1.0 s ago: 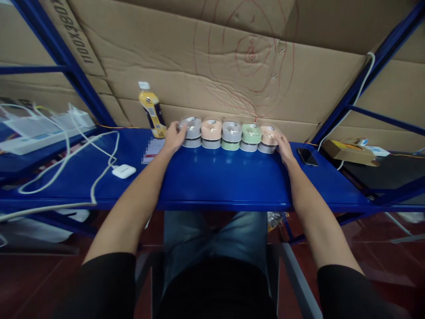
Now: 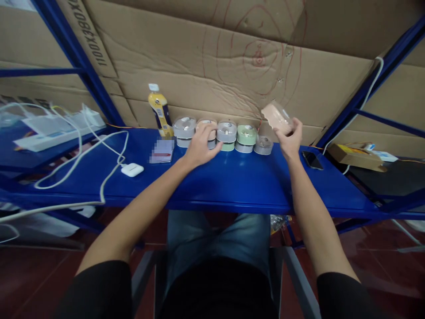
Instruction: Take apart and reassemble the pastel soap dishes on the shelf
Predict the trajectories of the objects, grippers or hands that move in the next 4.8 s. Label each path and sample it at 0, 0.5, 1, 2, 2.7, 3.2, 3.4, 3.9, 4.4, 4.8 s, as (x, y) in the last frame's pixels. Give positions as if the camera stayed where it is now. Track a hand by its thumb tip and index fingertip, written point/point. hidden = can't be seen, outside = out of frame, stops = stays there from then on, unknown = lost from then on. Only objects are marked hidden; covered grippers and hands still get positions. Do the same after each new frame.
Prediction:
peach soap dish: (277, 118) (232, 165) (233, 166) (214, 150) (233, 161) (233, 164) (233, 165) (283, 169) (281, 147) (285, 149)
clear soap dish lid: (280, 114) (232, 161) (248, 151) (262, 154) (233, 159) (234, 161) (234, 162) (284, 165) hidden hidden
left hand: (224, 142)/(218, 127) (230, 175)/(229, 149) (230, 176)/(233, 153) (214, 158)/(210, 155) (233, 176)/(229, 147) (234, 179)/(230, 146) (233, 180)/(231, 148) (229, 172)/(229, 158) stops
right hand: (271, 129)/(287, 117) (241, 178)/(234, 154) (241, 161)/(243, 143) (255, 164)/(257, 150) (230, 173)/(226, 150) (230, 176)/(223, 155) (231, 178)/(225, 155) (277, 171)/(288, 160) (274, 145)/(284, 139) (258, 154)/(267, 147)

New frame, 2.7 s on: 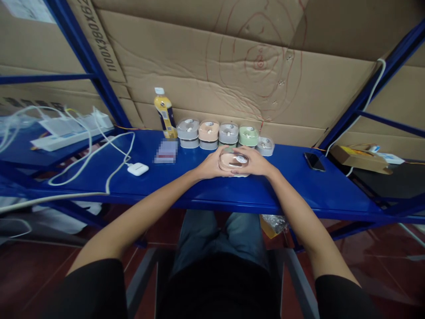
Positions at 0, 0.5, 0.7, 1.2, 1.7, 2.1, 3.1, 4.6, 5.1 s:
peach soap dish: (233, 161) (232, 164) (232, 165) (283, 169) (281, 148) (284, 150) stops
grey soap dish: (265, 146) (265, 146) (265, 146) (265, 146) (265, 146) (266, 151) (230, 168) (230, 163) (228, 164)
clear soap dish lid: (234, 159) (235, 162) (235, 163) (285, 166) hidden hidden hidden hidden hidden
clear soap dish lid: hidden hidden hidden hidden hidden hidden (236, 154) (232, 159) (230, 161)
left hand: (234, 176)/(230, 147) (235, 179)/(232, 146) (234, 181)/(232, 149) (230, 172)/(231, 159) (229, 172)/(230, 159) (229, 173)/(230, 160) (231, 178)/(231, 150) (233, 173)/(228, 145) (229, 177)/(228, 150)
right hand: (231, 173)/(227, 151) (231, 176)/(225, 156) (232, 178)/(226, 156) (277, 172)/(289, 161) (275, 146)/(285, 140) (259, 155)/(268, 148) (233, 164)/(233, 146) (227, 173)/(221, 152) (230, 179)/(225, 152)

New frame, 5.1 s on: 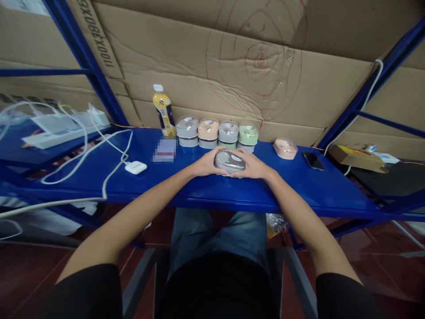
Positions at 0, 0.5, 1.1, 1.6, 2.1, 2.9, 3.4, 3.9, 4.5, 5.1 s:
grey soap dish: (230, 162) (244, 168) (264, 147) (267, 147) stops
green soap dish: (248, 135) (248, 135) (248, 135) (247, 133) (234, 157) (230, 163) (225, 153) (227, 156) (230, 162) (229, 163)
clear soap dish lid: (230, 159) (246, 166) hidden hidden hidden hidden hidden hidden hidden hidden
clear soap dish lid: hidden hidden hidden hidden (235, 154) (248, 151) (260, 153) (258, 148) (232, 159) (230, 160)
left hand: (229, 175)/(228, 149) (225, 172)/(224, 152) (225, 169)/(225, 156) (225, 169)/(224, 156) (228, 168)/(226, 146) (229, 173)/(230, 159) (222, 159)/(221, 159) (225, 163)/(224, 153) (231, 178)/(229, 149) (230, 179)/(228, 151)
right hand: (230, 178)/(225, 151) (248, 180)/(246, 158) (261, 145)/(269, 140) (244, 136)/(257, 131) (244, 166)/(237, 148) (242, 162)/(242, 145) (252, 161)/(253, 149) (249, 158)/(250, 143) (228, 171)/(224, 151) (225, 173)/(224, 152)

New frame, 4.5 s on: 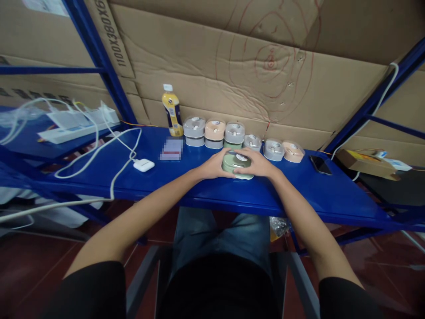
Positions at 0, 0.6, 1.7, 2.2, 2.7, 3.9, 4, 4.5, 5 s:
left hand: (236, 179)/(235, 150) (235, 180)/(234, 152) (172, 152)/(178, 137) (172, 150)/(178, 136) (175, 147)/(180, 136) (237, 176)/(237, 151) (237, 177)/(236, 152) (236, 181)/(233, 150) (235, 180)/(234, 151)
right hand: (233, 172)/(229, 152) (230, 174)/(230, 153) (232, 172)/(233, 153) (234, 172)/(234, 153) (236, 170)/(238, 152) (244, 179)/(240, 154) (243, 179)/(240, 153) (242, 182)/(242, 153) (239, 181)/(243, 151)

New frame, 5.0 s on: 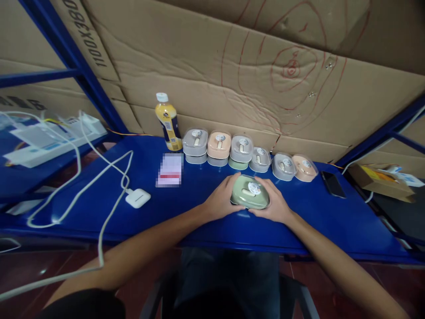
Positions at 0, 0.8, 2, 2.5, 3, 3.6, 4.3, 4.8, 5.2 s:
green soap dish: (250, 192) (256, 186) (308, 158) (311, 162) stops
grey soap dish: (260, 159) (260, 159) (260, 159) (258, 160) (265, 181) (245, 189) (244, 181) (245, 188) (247, 194)
clear soap dish lid: (251, 191) (258, 184) hidden hidden hidden hidden hidden hidden hidden
clear soap dish lid: hidden hidden hidden hidden (264, 175) (245, 183) (272, 174) (269, 172) (245, 184)
left hand: (244, 208)/(243, 174) (247, 198)/(245, 169) (240, 189)/(242, 183) (239, 188)/(241, 183) (245, 197)/(243, 176) (243, 207)/(242, 167) (240, 187)/(238, 182) (241, 192)/(239, 174) (243, 203)/(239, 165)
right hand: (249, 209)/(254, 177) (256, 204)/(262, 173) (297, 162)/(325, 158) (248, 170)/(253, 153) (252, 176)/(264, 164) (241, 201)/(240, 171) (264, 178)/(267, 168) (261, 184)/(264, 162) (240, 202)/(234, 176)

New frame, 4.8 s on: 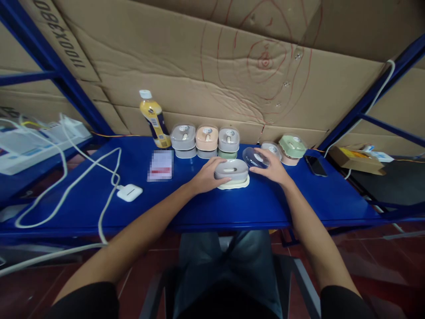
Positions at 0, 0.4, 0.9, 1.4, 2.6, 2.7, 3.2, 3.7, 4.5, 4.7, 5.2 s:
grey soap dish: (231, 171) (233, 174) (234, 175) (233, 176) (249, 152) stops
grey soap dish: (229, 140) (229, 140) (229, 140) (229, 140) (229, 140) (228, 140) (236, 136) (236, 174) (233, 172) (226, 162) (230, 166)
clear soap dish lid: (255, 159) (234, 172) (235, 172) (234, 173) hidden hidden hidden hidden hidden hidden hidden
clear soap dish lid: hidden hidden hidden hidden hidden hidden (237, 133) (236, 173) (261, 164) (265, 165) (265, 159)
left hand: (230, 179)/(228, 163) (233, 189)/(228, 155) (230, 189)/(229, 156) (231, 191)/(231, 158) (228, 178)/(230, 165) (228, 178)/(230, 165) (229, 174)/(226, 157) (232, 189)/(229, 157) (233, 183)/(232, 176) (225, 173)/(222, 168) (229, 176)/(226, 163)
right hand: (248, 169)/(250, 150) (230, 187)/(223, 165) (228, 188)/(226, 164) (230, 191)/(227, 164) (230, 146)/(241, 141) (224, 146)/(238, 137) (232, 145)/(245, 129) (242, 192)/(232, 163) (255, 174)/(254, 158) (259, 174)/(258, 159) (256, 170)/(259, 152)

